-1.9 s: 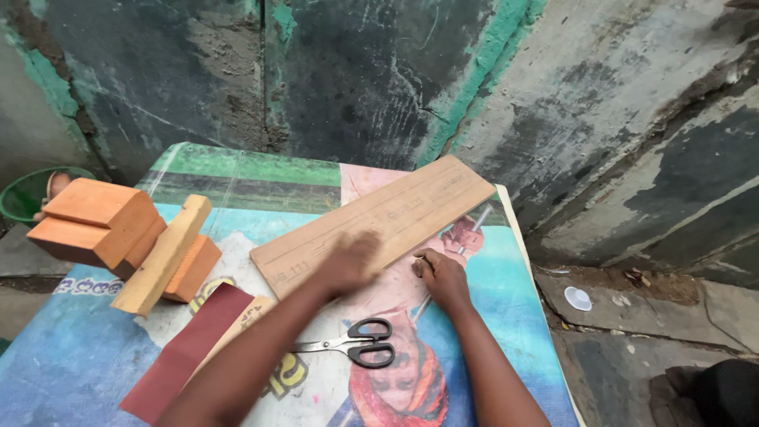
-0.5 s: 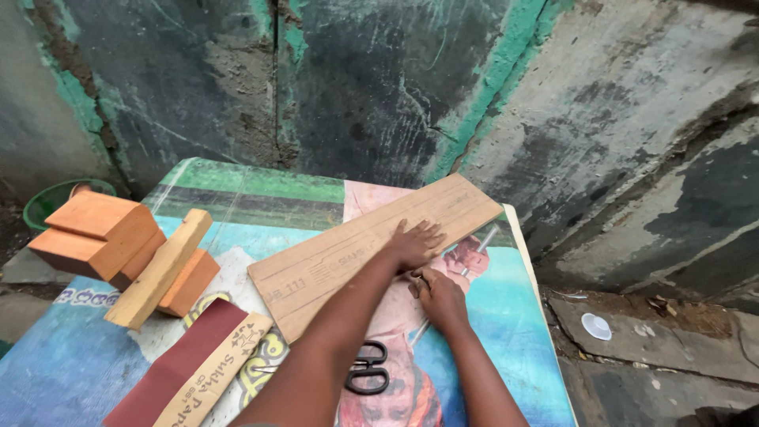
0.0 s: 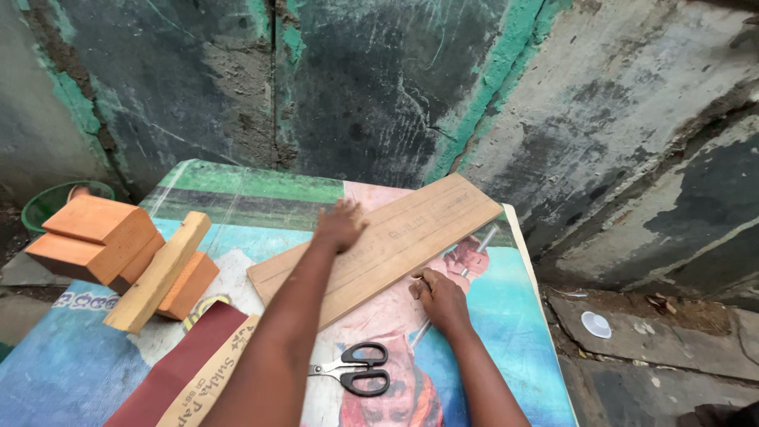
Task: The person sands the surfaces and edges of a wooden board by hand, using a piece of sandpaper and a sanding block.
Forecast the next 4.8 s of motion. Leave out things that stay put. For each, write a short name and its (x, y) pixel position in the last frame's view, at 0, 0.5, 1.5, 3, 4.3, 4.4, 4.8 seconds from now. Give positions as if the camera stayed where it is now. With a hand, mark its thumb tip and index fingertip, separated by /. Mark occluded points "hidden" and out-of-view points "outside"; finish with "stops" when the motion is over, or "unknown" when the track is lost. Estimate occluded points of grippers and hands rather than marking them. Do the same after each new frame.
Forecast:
small piece of sandpaper: (417, 281) (415, 284) (386, 292) (359, 291) (365, 301) stops
left hand: (369, 220)/(360, 201) (309, 235)/(306, 212) (359, 295)/(362, 283) (359, 293)/(365, 299) (359, 302)/(366, 303) stops
right hand: (416, 286)/(416, 276) (414, 287)/(415, 277) (396, 282)/(393, 274) (371, 308)/(358, 286) (369, 304)/(370, 298) (369, 303)/(370, 298) (373, 304)/(376, 306)

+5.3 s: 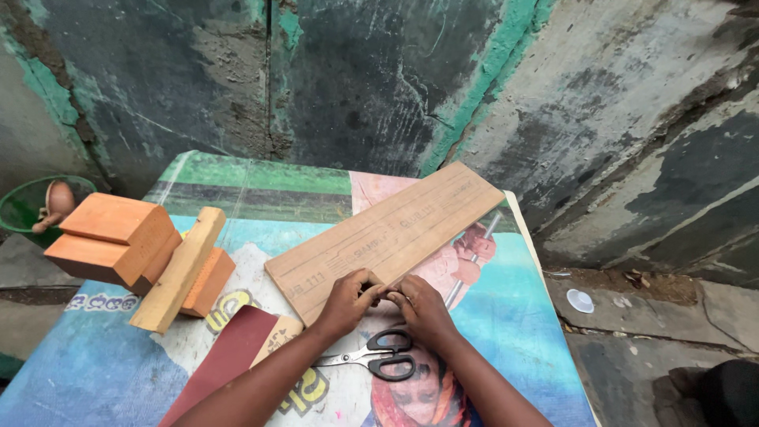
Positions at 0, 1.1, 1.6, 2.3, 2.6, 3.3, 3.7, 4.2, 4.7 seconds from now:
small piece of sandpaper: (387, 292) (380, 289) (403, 281) (365, 304) hidden hidden hidden hidden hidden
left hand: (383, 288)/(380, 293) (375, 287)/(380, 279) (297, 246)/(294, 236) (298, 240)/(297, 236) (298, 239)/(299, 237) stops
right hand: (392, 297)/(391, 293) (391, 301)/(388, 292) (408, 287)/(402, 280) (368, 310)/(368, 304) (383, 301)/(379, 293) (389, 289)/(385, 286) (399, 285)/(397, 283) (367, 313)/(366, 311) (359, 332)/(358, 330)

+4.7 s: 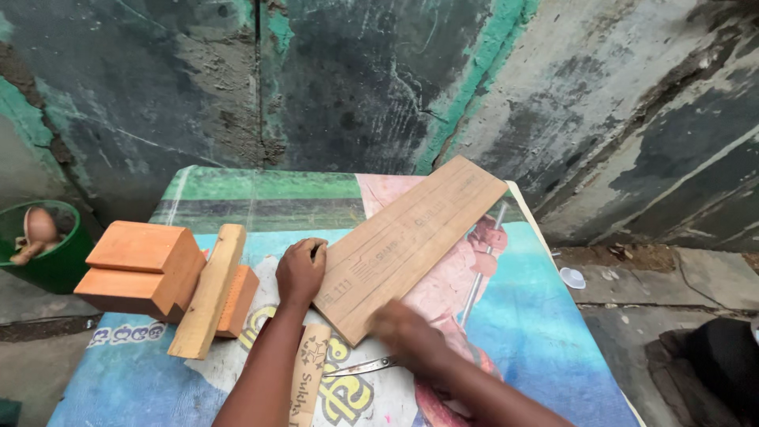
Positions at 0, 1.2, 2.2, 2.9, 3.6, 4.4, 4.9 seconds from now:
small piece of sandpaper: hidden (434, 273) hidden hidden hidden hidden (365, 242)
left hand: (323, 247)/(323, 245) (325, 249)/(325, 247) (328, 248)/(327, 246) (326, 246)/(325, 244) (306, 231)/(314, 229) (295, 228)/(314, 227) (282, 226)/(309, 221)
right hand: (389, 330)/(387, 328) (433, 277)/(430, 275) (412, 281)/(412, 284) (366, 308)/(368, 309) (390, 266)/(388, 267) (380, 252)/(379, 253) (365, 248)/(363, 251)

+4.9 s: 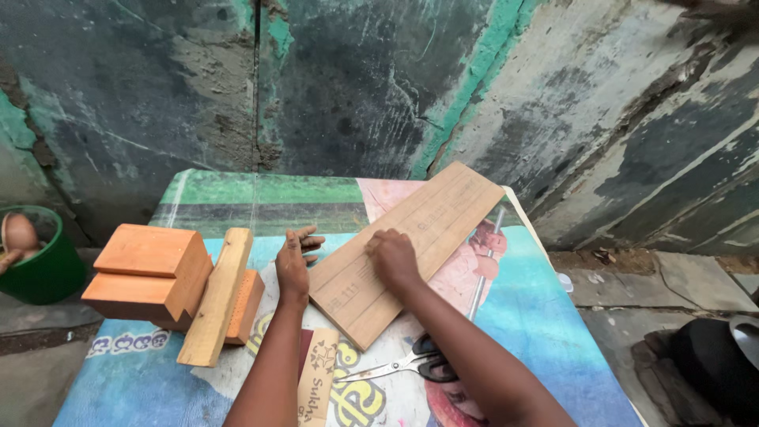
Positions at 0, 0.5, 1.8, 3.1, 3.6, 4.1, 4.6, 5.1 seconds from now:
small piece of sandpaper: (370, 249) hidden hidden hidden (380, 329) (377, 325) hidden hidden
left hand: (289, 233)/(314, 228) (283, 233)/(311, 226) (269, 233)/(303, 223) (270, 231)/(307, 223) (276, 230)/(311, 222) (280, 229)/(314, 222) (287, 231)/(315, 228) (289, 230)/(317, 229)
right hand: (370, 255)/(369, 258) (356, 260)/(355, 263) (356, 332)/(355, 329) (331, 302)/(328, 299) (384, 335)/(378, 329) (386, 330)/(375, 326) (340, 287)/(336, 286) (338, 282)/(327, 277)

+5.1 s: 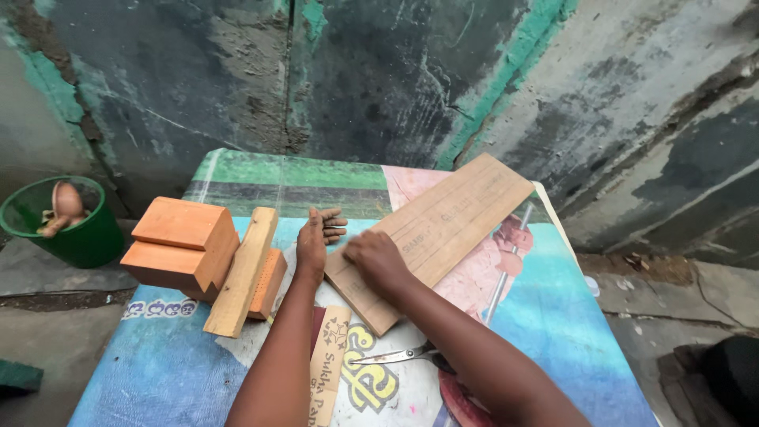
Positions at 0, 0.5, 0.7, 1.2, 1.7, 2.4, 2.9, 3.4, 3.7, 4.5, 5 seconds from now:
right hand: (357, 264)/(346, 258) (407, 298)/(398, 293) (356, 251)/(352, 249) (412, 308)/(404, 303) (409, 288)/(399, 279) (348, 276)/(344, 273) (374, 264)/(371, 262) (401, 242)/(395, 239) (390, 249)/(384, 244) (415, 204)/(412, 205) (411, 206)/(408, 203)

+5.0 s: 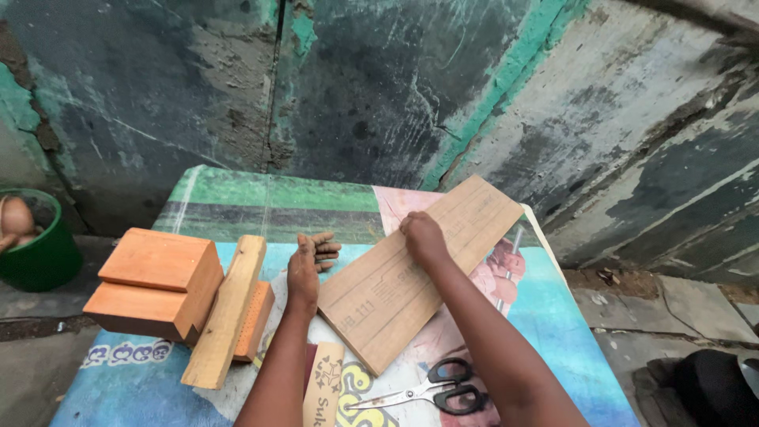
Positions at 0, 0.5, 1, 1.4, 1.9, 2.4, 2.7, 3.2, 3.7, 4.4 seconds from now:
small piece of sandpaper: hidden hidden (403, 259) (416, 246) (412, 246) (415, 245) (369, 285) (413, 250) (440, 236) hidden
right hand: (400, 234)/(397, 232) (422, 244)/(424, 244) (403, 262)/(402, 257) (417, 247)/(416, 240) (417, 253)/(411, 245) (415, 246)/(412, 239) (376, 289)/(373, 285) (413, 254)/(414, 250) (439, 236)/(438, 232) (408, 261)/(403, 263)

